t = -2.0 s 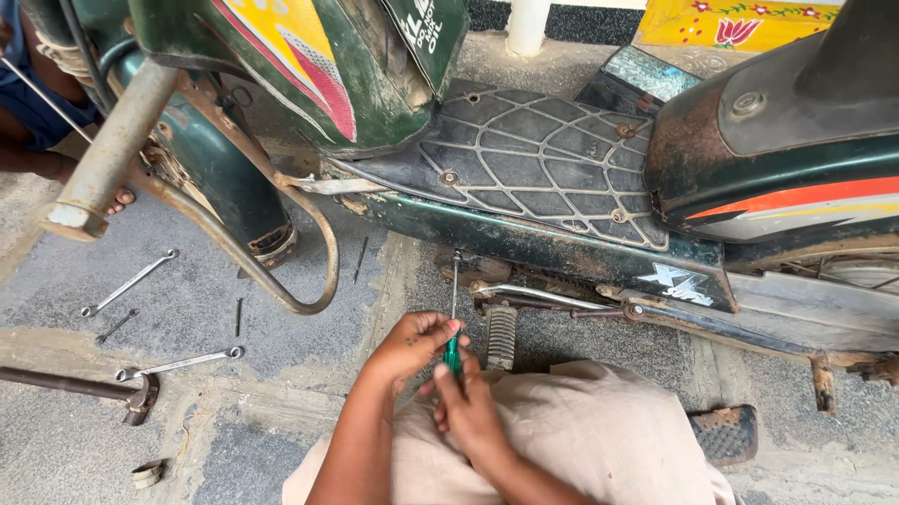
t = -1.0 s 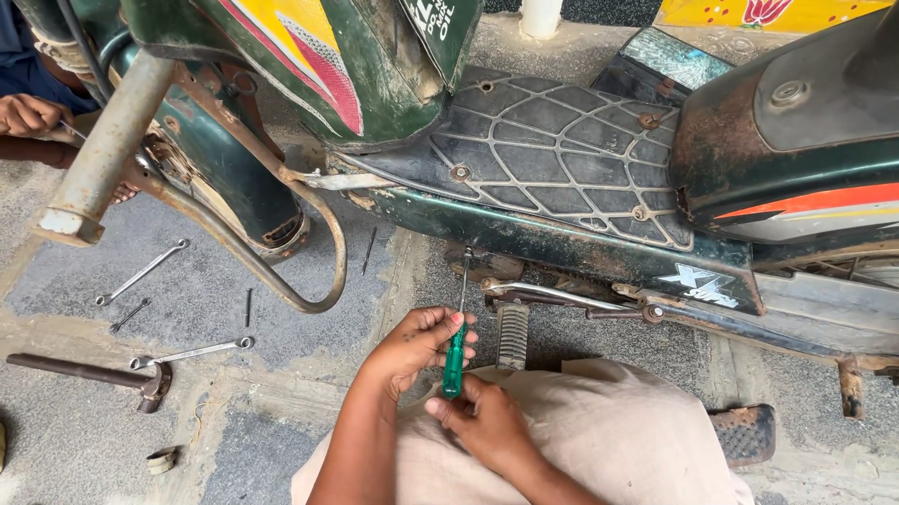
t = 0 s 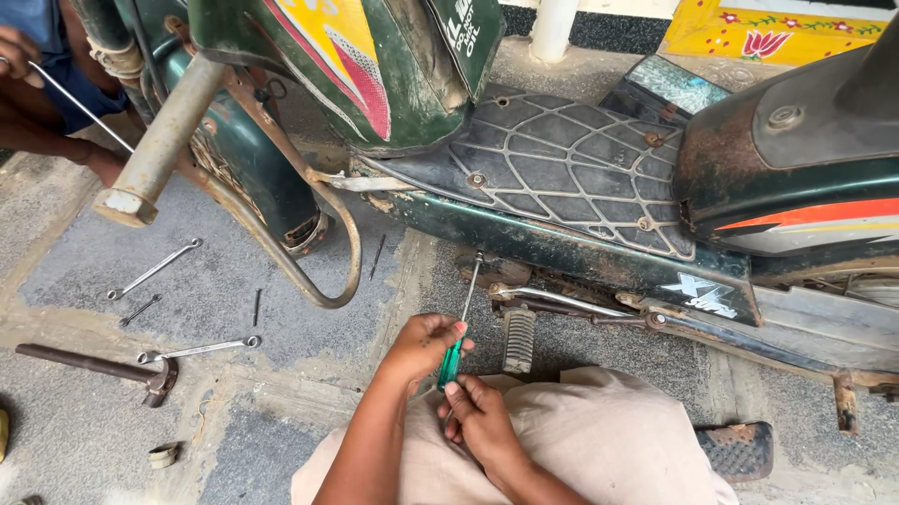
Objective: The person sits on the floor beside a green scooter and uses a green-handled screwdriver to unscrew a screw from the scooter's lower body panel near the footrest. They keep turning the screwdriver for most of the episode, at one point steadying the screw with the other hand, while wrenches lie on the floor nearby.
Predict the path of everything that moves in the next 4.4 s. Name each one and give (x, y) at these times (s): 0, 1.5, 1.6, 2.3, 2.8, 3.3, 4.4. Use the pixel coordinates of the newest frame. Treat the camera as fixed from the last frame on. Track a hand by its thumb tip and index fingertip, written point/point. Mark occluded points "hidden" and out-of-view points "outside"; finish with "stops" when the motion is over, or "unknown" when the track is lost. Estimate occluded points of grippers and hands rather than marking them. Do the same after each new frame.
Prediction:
left hand: (462, 325)/(465, 329) (469, 332)/(470, 337) (473, 330)/(459, 331) (447, 318)/(453, 322) (466, 319)/(479, 329) (473, 315)/(459, 331) (470, 313)/(487, 327)
right hand: (448, 388)/(443, 393) (448, 378)/(470, 378) (452, 385)/(468, 380) (454, 332)/(442, 347) (477, 332)/(455, 345) (459, 341)/(446, 347) (485, 333)/(466, 348)

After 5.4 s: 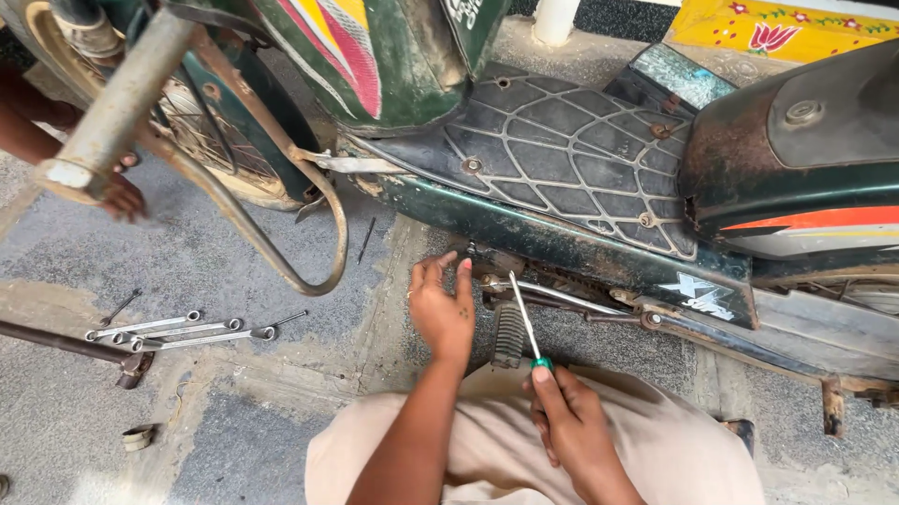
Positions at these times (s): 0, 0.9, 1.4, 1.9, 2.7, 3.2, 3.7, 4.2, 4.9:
green-handled screwdriver: (537, 352) (554, 367) (554, 365) (552, 366) (551, 368) (550, 366) (548, 365) stops
left hand: (467, 263)/(457, 258) (470, 246)/(459, 244) stops
right hand: (543, 372)/(528, 394) (556, 390)/(551, 409) (554, 388)/(551, 407) (553, 390)/(551, 407) (552, 394)/(552, 410) (550, 389)/(550, 406) (549, 390)/(548, 406) stops

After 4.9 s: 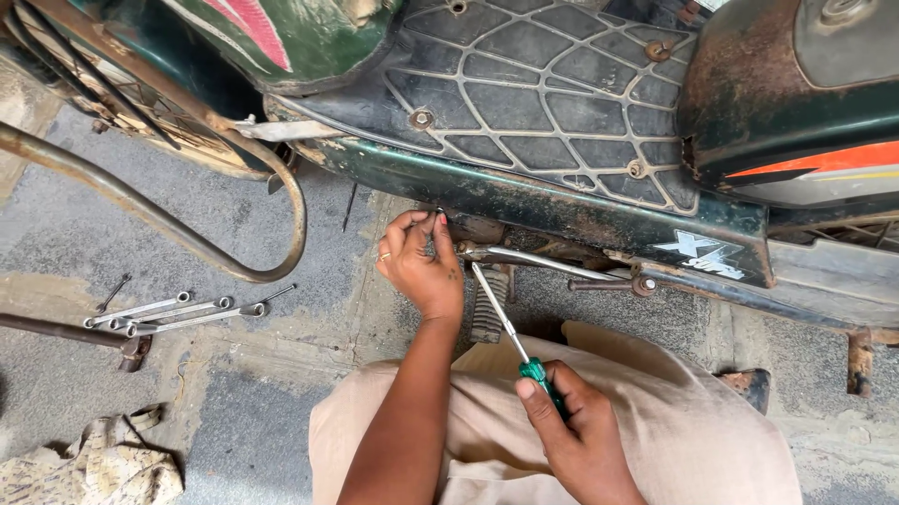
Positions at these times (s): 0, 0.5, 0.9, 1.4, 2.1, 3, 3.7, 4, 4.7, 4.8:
green-handled screwdriver: (525, 358) (506, 338) (428, 331) (356, 313) (356, 291) stops
small metal screw: (440, 210) hidden hidden hidden (432, 225) stops
left hand: (441, 219)/(436, 218) (376, 253)/(390, 249) (283, 297)/(396, 272) (335, 288)/(376, 291) (344, 268)/(381, 271) (343, 265)/(377, 267) (350, 263)/(382, 265) stops
right hand: (524, 386)/(532, 405) (505, 365)/(507, 387) (427, 360)/(439, 374) (425, 304)/(436, 294) (446, 254)/(432, 235) (448, 249)/(439, 235) (448, 247)/(435, 238) (444, 249)/(424, 233) (451, 243)/(444, 243) (450, 253)/(424, 236)

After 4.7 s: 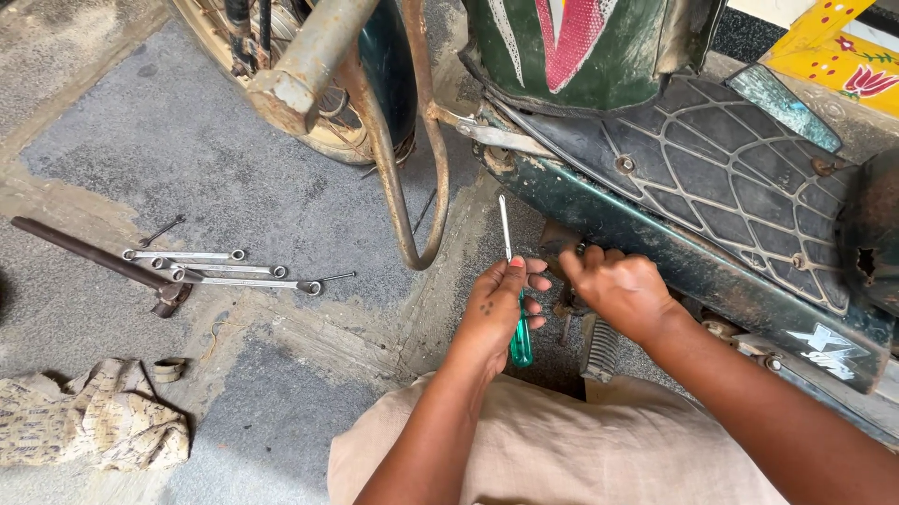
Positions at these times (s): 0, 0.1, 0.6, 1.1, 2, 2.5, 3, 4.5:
right hand: (598, 266)/(594, 265) (597, 275)/(577, 254) (596, 271)/(587, 258) (597, 265)/(590, 257) (596, 276)/(580, 250) (606, 276)/(596, 255) (598, 284)/(581, 247) (598, 267)/(591, 261)

